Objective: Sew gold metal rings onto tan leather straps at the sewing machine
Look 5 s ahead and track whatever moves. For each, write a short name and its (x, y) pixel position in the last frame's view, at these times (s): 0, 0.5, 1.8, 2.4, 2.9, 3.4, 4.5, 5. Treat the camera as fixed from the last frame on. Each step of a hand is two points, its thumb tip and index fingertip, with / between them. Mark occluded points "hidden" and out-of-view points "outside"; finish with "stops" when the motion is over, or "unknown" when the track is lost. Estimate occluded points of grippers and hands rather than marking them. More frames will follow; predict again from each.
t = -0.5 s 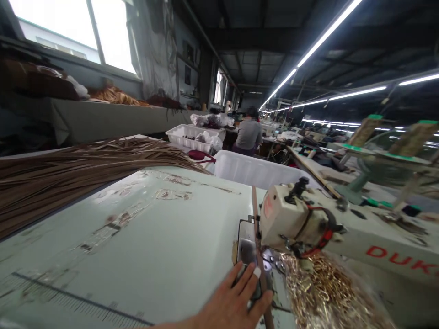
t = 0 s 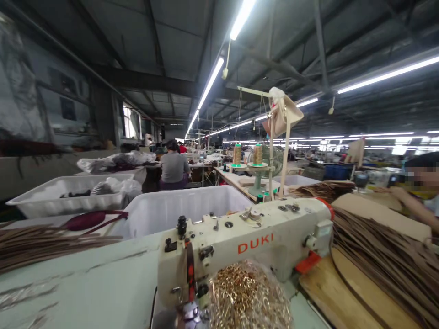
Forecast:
tan leather strap: outside outside outside outside outside outside outside (182, 313)

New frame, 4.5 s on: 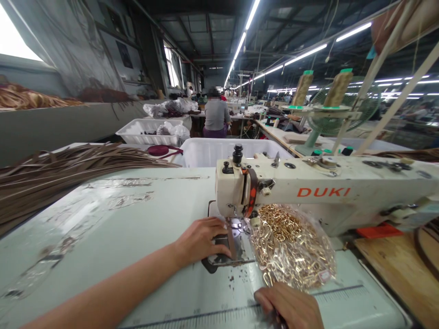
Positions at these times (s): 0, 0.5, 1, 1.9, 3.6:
tan leather strap: (231, 242) (229, 223) hidden hidden hidden
left hand: (233, 256)/(233, 235) (229, 229)/(233, 218) (225, 227)/(230, 221) unknown

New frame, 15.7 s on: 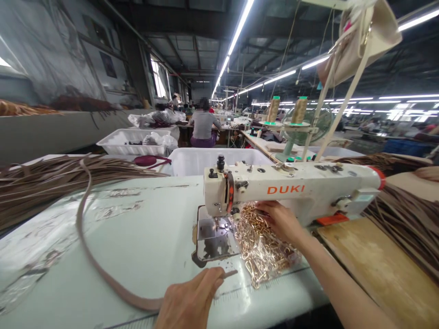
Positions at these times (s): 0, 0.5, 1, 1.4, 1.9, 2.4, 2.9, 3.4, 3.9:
tan leather strap: (95, 262) (97, 272) (96, 281) (91, 284) (88, 290) (57, 315) (57, 315) (63, 297) (62, 247)
pink thread snips: hidden hidden (254, 257) (259, 273) (248, 308) (253, 279) (241, 298) (244, 300) (228, 245)
gold metal ring clasp: hidden hidden (236, 254) (234, 265) (228, 286) (221, 292) (218, 299) (216, 299) hidden
left hand: (217, 283)/(227, 274) (218, 277)/(227, 279) (220, 286)/(223, 294) (218, 283)/(226, 286) (217, 289)/(222, 301) (215, 302)/(225, 290) (200, 316)/(218, 313) (209, 304)/(213, 309) (210, 249)/(211, 253)
right hand: (264, 215)/(255, 209) (257, 229)/(250, 228) (240, 258)/(236, 255) (236, 269)/(236, 266) (240, 296)/(227, 283) (233, 286)/(232, 290) (218, 311)/(216, 304) (220, 300)/(219, 306) (221, 250)/(225, 257)

